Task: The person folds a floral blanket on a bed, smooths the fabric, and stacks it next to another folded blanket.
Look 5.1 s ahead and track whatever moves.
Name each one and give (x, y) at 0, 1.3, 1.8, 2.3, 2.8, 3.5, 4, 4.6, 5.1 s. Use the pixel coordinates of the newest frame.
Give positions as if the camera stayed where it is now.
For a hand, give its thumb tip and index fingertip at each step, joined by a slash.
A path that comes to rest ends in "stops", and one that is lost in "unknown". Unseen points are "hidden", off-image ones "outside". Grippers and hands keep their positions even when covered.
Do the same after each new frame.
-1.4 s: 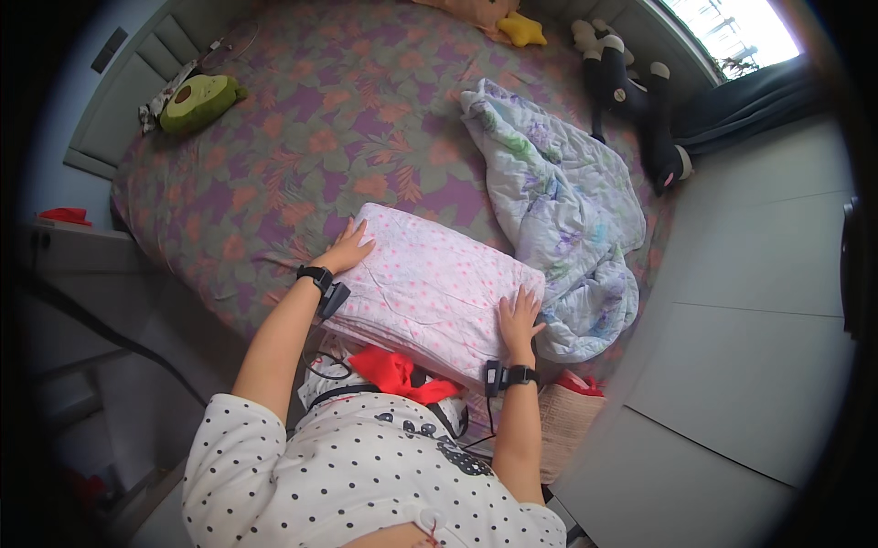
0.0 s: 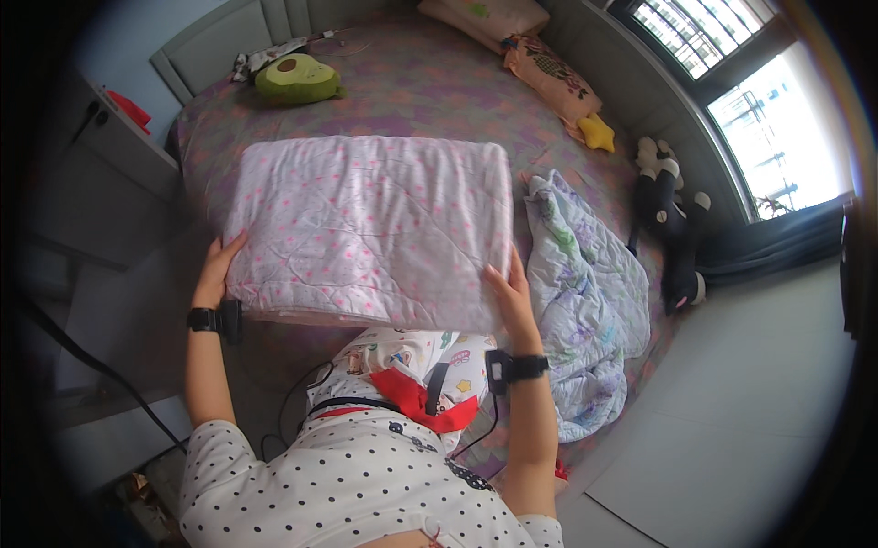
folded pink blanket: (370, 230) (321, 259) (321, 259) (321, 259) (321, 259) (321, 259) (321, 259) hidden hidden
white floral quilt: (587, 301) (590, 307) (599, 306) (568, 321) (557, 316) (499, 297) (410, 263) (440, 275) (477, 294)
left hand: (244, 236)/(246, 230) (443, 348)/(457, 329) (450, 344)/(454, 328) (459, 372)/(477, 347) (453, 408)/(464, 398) (412, 149)/(419, 152) (157, 194)/(164, 193) (474, 368)/(488, 344) (467, 394)/(485, 391)
right hand: (490, 274)/(503, 249) (542, 378)/(557, 388) (546, 364)/(545, 365) (426, 392)/(422, 381) (549, 358)/(560, 346) (502, 385)/(501, 373) (517, 439)/(511, 442) (552, 424)/(554, 413) (491, 406)/(486, 397)

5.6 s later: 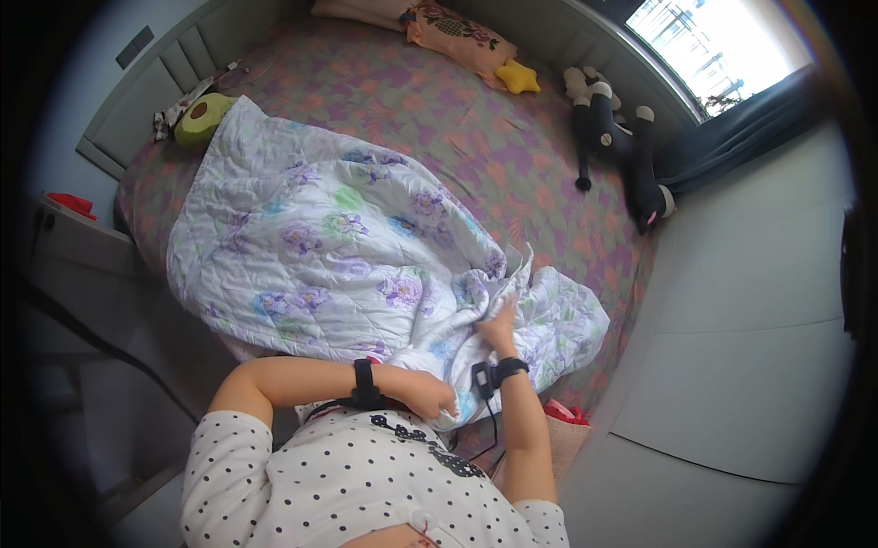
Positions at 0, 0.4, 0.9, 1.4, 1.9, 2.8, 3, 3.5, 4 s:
white floral quilt: (377, 260) (426, 284) (412, 280) (503, 248) (441, 270) (429, 274) (434, 254) (379, 248) (388, 241)
left hand: (429, 412)/(453, 416) (438, 385)/(469, 364) (440, 387)/(459, 382) (542, 421)/(608, 379) (453, 378)/(455, 373) (443, 162)/(443, 166) (415, 33)/(415, 15) (252, 258)/(263, 266) (204, 208)/(205, 211)
right hand: (476, 328)/(505, 300) (607, 423)/(601, 418) (599, 408)/(591, 404) (748, 481)/(759, 474) (659, 457)/(650, 443) (517, 441)/(520, 445) (479, 474)/(481, 477) (470, 328)/(453, 337) (637, 339)/(630, 326)

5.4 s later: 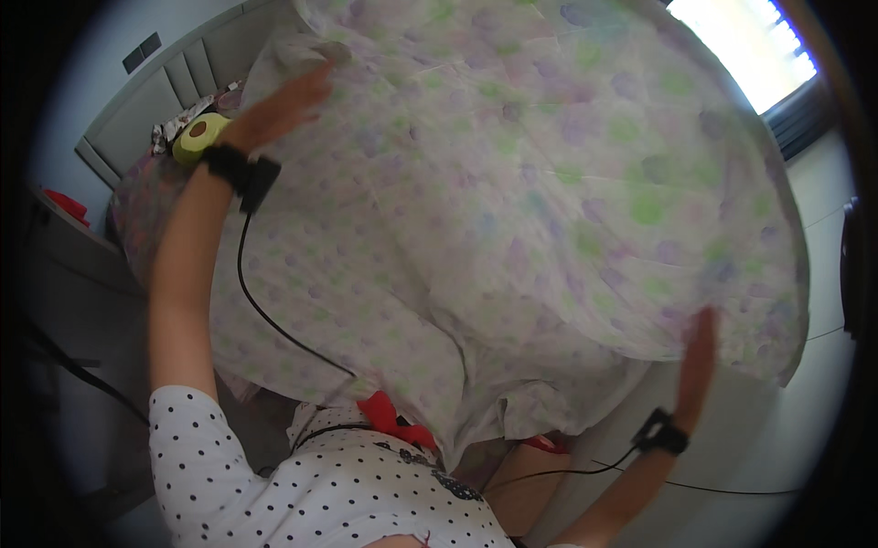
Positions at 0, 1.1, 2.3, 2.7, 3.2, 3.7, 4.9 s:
white floral quilt: (480, 226) (410, 243) (410, 278) (434, 264) (435, 263) (428, 266) (436, 273)
left hand: (313, 93)/(327, 65) (207, 252)/(210, 249) (219, 227)/(226, 229) (370, 385)/(384, 376) (359, 317)/(360, 335) (368, 327)/(373, 317) (415, 352)/(424, 343)
right hand: (736, 342)/(735, 316) (599, 403)/(587, 394) (642, 426)/(633, 409) (455, 441)/(449, 430) (469, 379)/(459, 380) (514, 392)/(514, 382) (413, 395)/(423, 371)

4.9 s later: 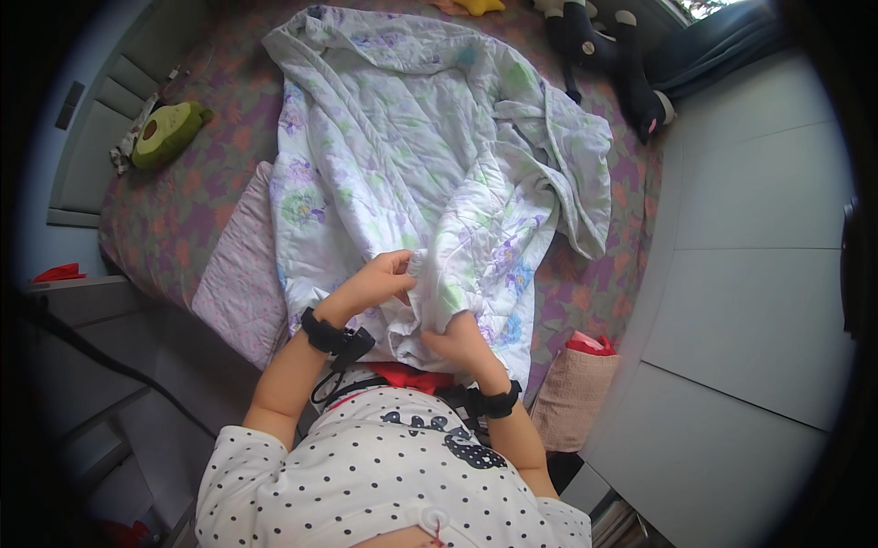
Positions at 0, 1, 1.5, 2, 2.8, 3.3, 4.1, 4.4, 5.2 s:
white floral quilt: (425, 178) (423, 172) (430, 175) (430, 168) (436, 179) (439, 178) (451, 174) (455, 169) (479, 132)
left hand: (417, 280)/(428, 266) (447, 307)/(453, 281) (420, 268)/(420, 251) (437, 292)/(433, 282) (436, 308)/(428, 300) (457, 333)/(466, 318) (444, 280)/(452, 265) (449, 109)/(450, 104) (366, 53)/(369, 38)
right hand: (427, 331)/(435, 298) (491, 292)/(483, 284) (591, 323)/(596, 288) (481, 330)/(495, 272) (452, 327)/(466, 276) (463, 316)/(478, 278) (504, 354)/(491, 333) (469, 358)/(516, 303) (711, 284)/(718, 278)

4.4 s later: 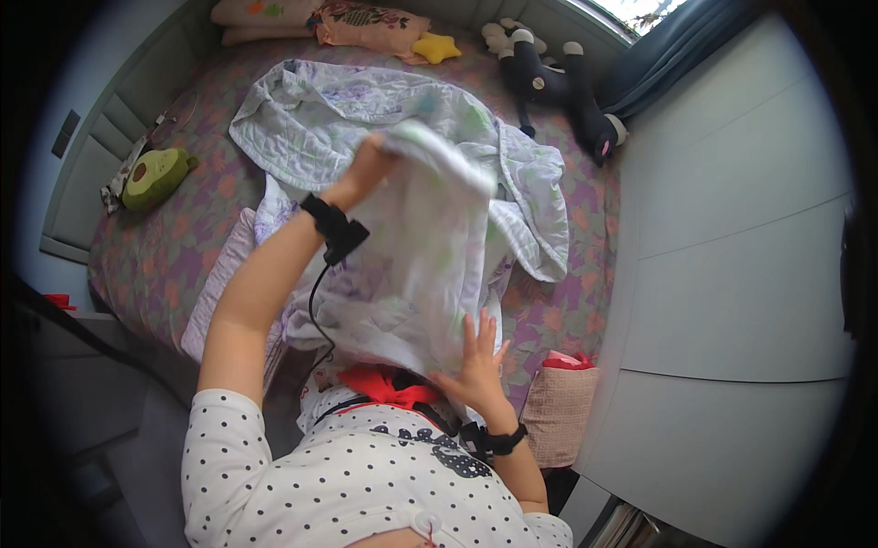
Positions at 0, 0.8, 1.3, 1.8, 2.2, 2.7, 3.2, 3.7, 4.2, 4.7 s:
white floral quilt: (412, 205) (418, 167) (409, 163) (409, 204) (433, 211) (412, 206) stops
left hand: (404, 154)/(405, 150) (334, 113)/(336, 101) (436, 229)/(439, 218) (453, 370)/(449, 360) (489, 353)/(487, 343) (426, 354)/(431, 336) (410, 342)/(427, 300) (423, 335)/(437, 306) (439, 325)/(443, 323) (428, 328)/(451, 314)
right hand: (440, 374)/(476, 319) (665, 278)/(672, 271) (464, 280)/(473, 259) (523, 328)/(523, 326) (571, 348)/(596, 329) (466, 357)/(470, 316) (468, 339)/(472, 311) (472, 337)/(466, 314) (462, 321)/(457, 316) (467, 322)/(471, 310)

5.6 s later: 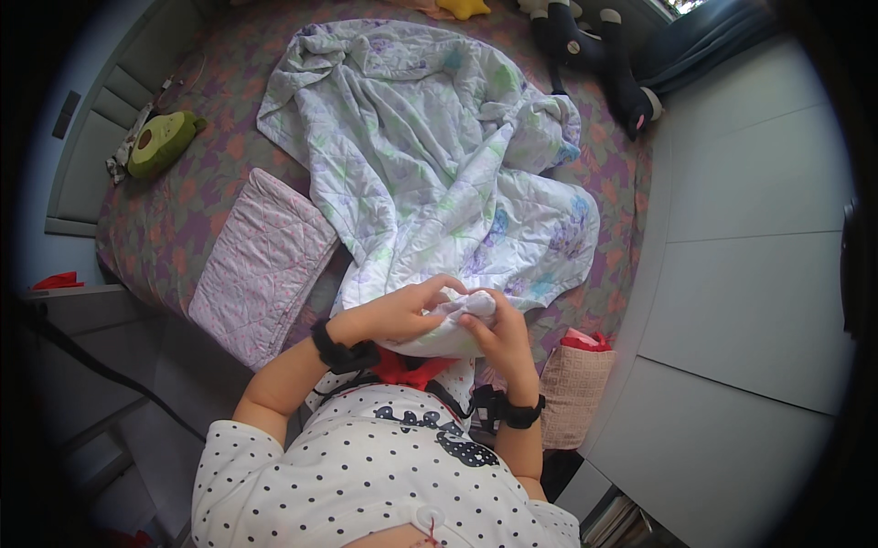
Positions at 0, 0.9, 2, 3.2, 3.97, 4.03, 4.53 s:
white floral quilt: (425, 175) (445, 187) (449, 181) (447, 221) (474, 256) (479, 257) (432, 230)
left hand: (441, 322)/(461, 299) (402, 228)/(408, 220) (432, 213)/(439, 208) (344, 254)/(334, 247) (409, 255)/(395, 232) (421, 269)/(408, 237) (235, 223)/(237, 213)
right hand: (468, 316)/(477, 297) (552, 429)/(586, 410) (663, 473)/(662, 446) (479, 317)/(490, 309) (553, 408)/(564, 378) (544, 407)/(553, 380) (550, 368)/(548, 365)

